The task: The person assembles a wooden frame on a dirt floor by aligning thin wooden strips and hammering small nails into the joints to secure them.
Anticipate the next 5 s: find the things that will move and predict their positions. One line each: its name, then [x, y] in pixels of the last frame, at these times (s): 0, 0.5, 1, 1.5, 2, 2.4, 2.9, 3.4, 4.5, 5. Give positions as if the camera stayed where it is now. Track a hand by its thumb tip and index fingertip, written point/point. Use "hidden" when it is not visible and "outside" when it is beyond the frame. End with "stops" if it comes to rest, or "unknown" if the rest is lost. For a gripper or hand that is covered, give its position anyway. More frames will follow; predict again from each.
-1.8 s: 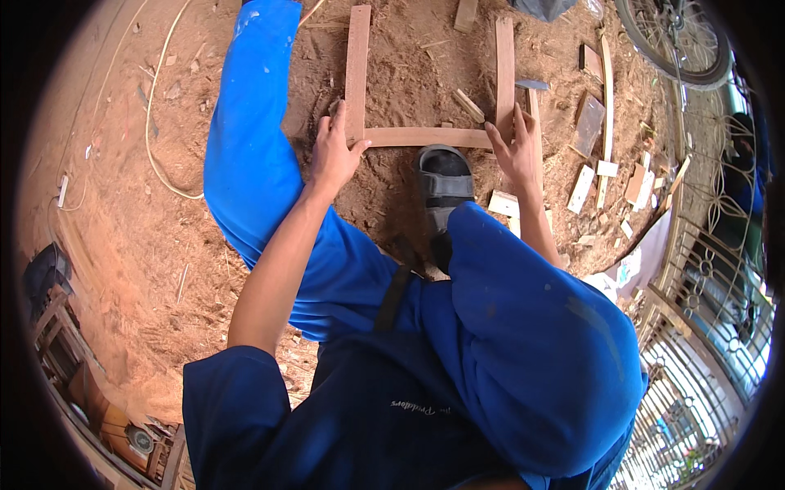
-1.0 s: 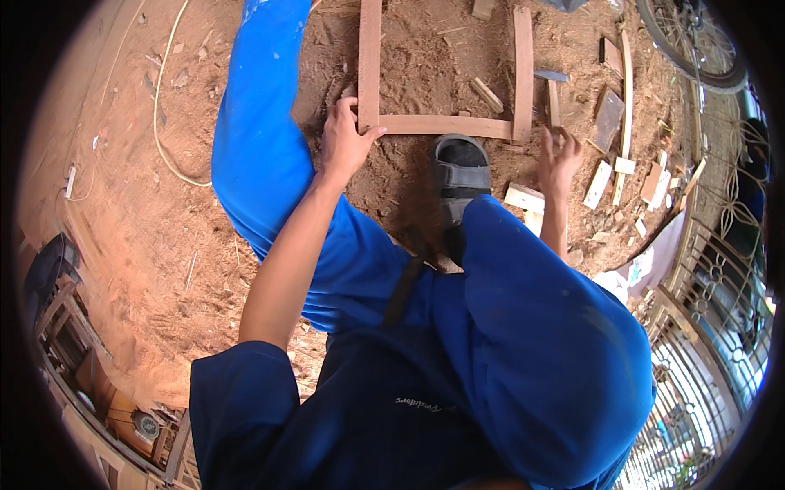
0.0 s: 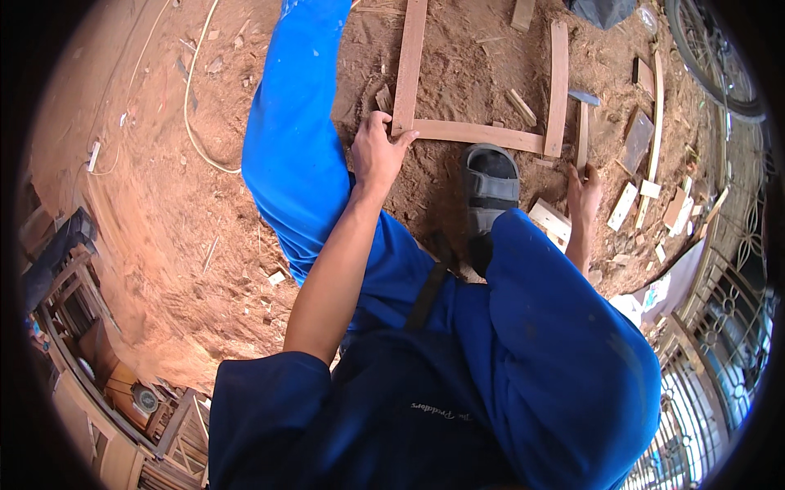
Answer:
wooden-handled hammer: [583, 141] [607, 150] [454, 159] [443, 148] [450, 148] [520, 129] [512, 139] [493, 134] [484, 136] [472, 145]
left hand: [415, 133]/[390, 120] [410, 131]/[400, 128] [414, 129]/[405, 129] [414, 130]/[404, 130] [416, 135]/[404, 134] [424, 125]/[412, 126] [431, 119]/[421, 118] [436, 117]/[426, 121] [431, 116]/[421, 113] [430, 117]/[422, 114]
right hand: [573, 165]/[582, 167] [594, 168]/[594, 176] [488, 185]/[497, 187] [468, 178]/[477, 170] [475, 179]/[485, 172] [521, 163]/[527, 169] [516, 170]/[523, 177] [502, 164]/[512, 171] [496, 168]/[504, 171] [488, 181]/[494, 173]

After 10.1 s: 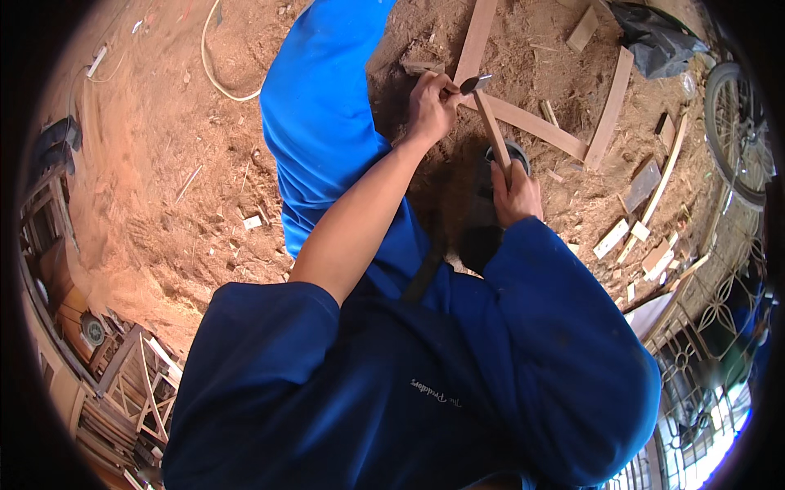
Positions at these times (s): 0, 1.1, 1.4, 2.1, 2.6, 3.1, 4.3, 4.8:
U-shaped wooden frame: [532, 124] [528, 127] [515, 122] [527, 126] [528, 128] [531, 130] [523, 130] [523, 130]
wooden-handled hammer: [493, 131] [495, 133] [543, 95] [507, 121] [516, 123] [523, 122] [512, 123] [516, 127]
left hand: [466, 97]/[453, 96] [471, 105]/[460, 79] [468, 105]/[457, 79] [474, 105]/[459, 76] [475, 104]/[460, 77] [474, 102]/[460, 74] [474, 96]/[461, 93] [473, 97]/[459, 92]
right hand: [499, 169]/[506, 171] [505, 167]/[513, 174] [539, 139]/[535, 154] [520, 152]/[511, 154] [526, 151]/[515, 148] [529, 149]/[518, 147] [515, 167]/[525, 149] [512, 168]/[522, 148]

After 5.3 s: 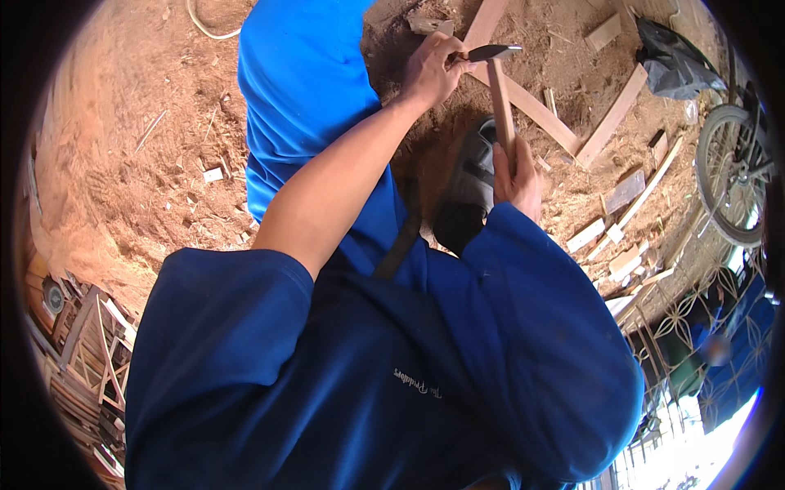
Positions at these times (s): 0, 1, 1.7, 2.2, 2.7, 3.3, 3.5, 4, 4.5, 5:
U-shaped wooden frame: [531, 107] [531, 107] [531, 107] [543, 106] [541, 109] [544, 107] stops
wooden-handled hammer: [502, 108] [507, 108] [512, 106] [503, 109] [522, 104] [531, 97] [501, 102] [537, 109] [501, 99] [499, 106]
left hand: [477, 63]/[465, 55] [475, 63]/[470, 52] [475, 61]/[469, 48] [474, 69]/[472, 37] stops
right hand: [503, 145]/[516, 133] [506, 144]/[517, 125] [509, 145]/[520, 133] [501, 148]/[512, 133] [507, 143]/[515, 137] [516, 140]/[532, 123] [501, 141]/[510, 133] [511, 140]/[521, 130] [503, 140]/[510, 133] [497, 140]/[504, 137]

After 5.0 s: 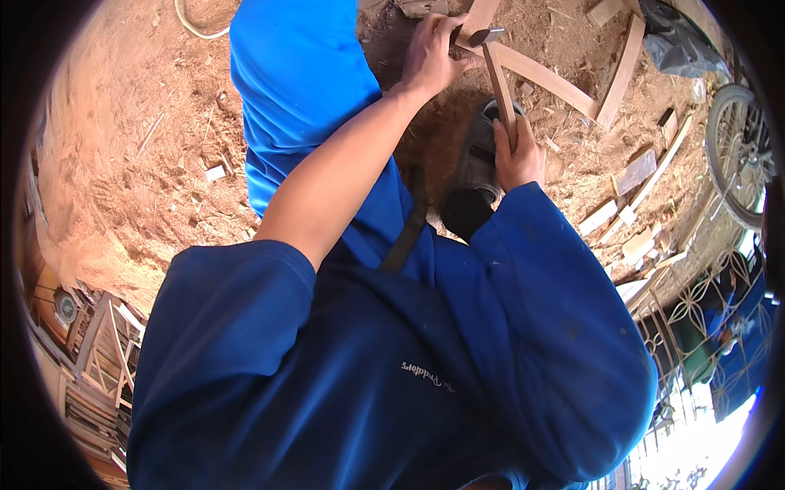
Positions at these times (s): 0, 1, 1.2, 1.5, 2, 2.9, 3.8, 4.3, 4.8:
U-shaped wooden frame: [549, 81] [569, 81] [590, 88] [608, 126] [658, 197] [685, 157] [614, 4] outside [555, 1]
wooden-handled hammer: [500, 88] [549, 111] [558, 115] [604, 135] [646, 214] [702, 177] [671, 104] [631, 119] [595, 158]
left hand: [483, 60]/[467, 18] [491, 21]/[505, 24] [508, 46]/[523, 27] [590, 130]/[604, 96] [625, 188]/[637, 171] [594, 82]/[623, 68] outside outside [450, 12]/[435, 11]
right hand: [501, 124]/[508, 120] [528, 136]/[525, 130] [532, 136]/[534, 134] [562, 140]/[592, 143] [644, 192]/[641, 193] [694, 169]/[685, 150] [662, 100]/[657, 101] [612, 126]/[609, 126] [578, 167]/[577, 165]

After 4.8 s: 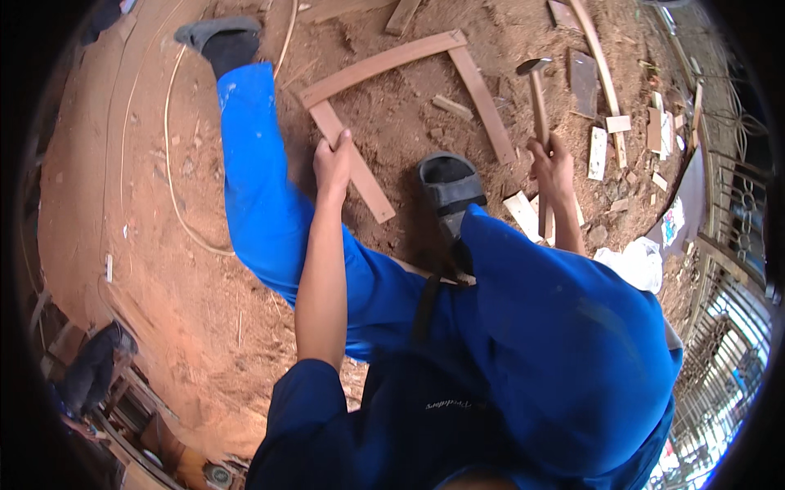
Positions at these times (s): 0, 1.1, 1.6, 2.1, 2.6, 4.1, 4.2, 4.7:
U-shaped wooden frame: [383, 61] [394, 97] [402, 102] [400, 101] [401, 99] [392, 101] stops
wooden-handled hammer: [541, 120] [540, 135] [435, 128] [432, 107] [424, 111] [422, 61] [413, 114] [404, 69]
left hand: [351, 133]/[347, 138] [371, 140]/[351, 118] [400, 146]/[360, 118] [386, 145]/[362, 119] [390, 146]/[364, 118] [350, 135]/[355, 123] [349, 133]/[354, 120] [344, 129]/[347, 117]
right hand: [534, 143]/[536, 140] [541, 165]/[542, 170] [455, 152]/[464, 159] [442, 127]/[458, 140] [438, 132]/[452, 144] [427, 94]/[438, 107] [432, 122]/[445, 130] [421, 105]/[435, 114]

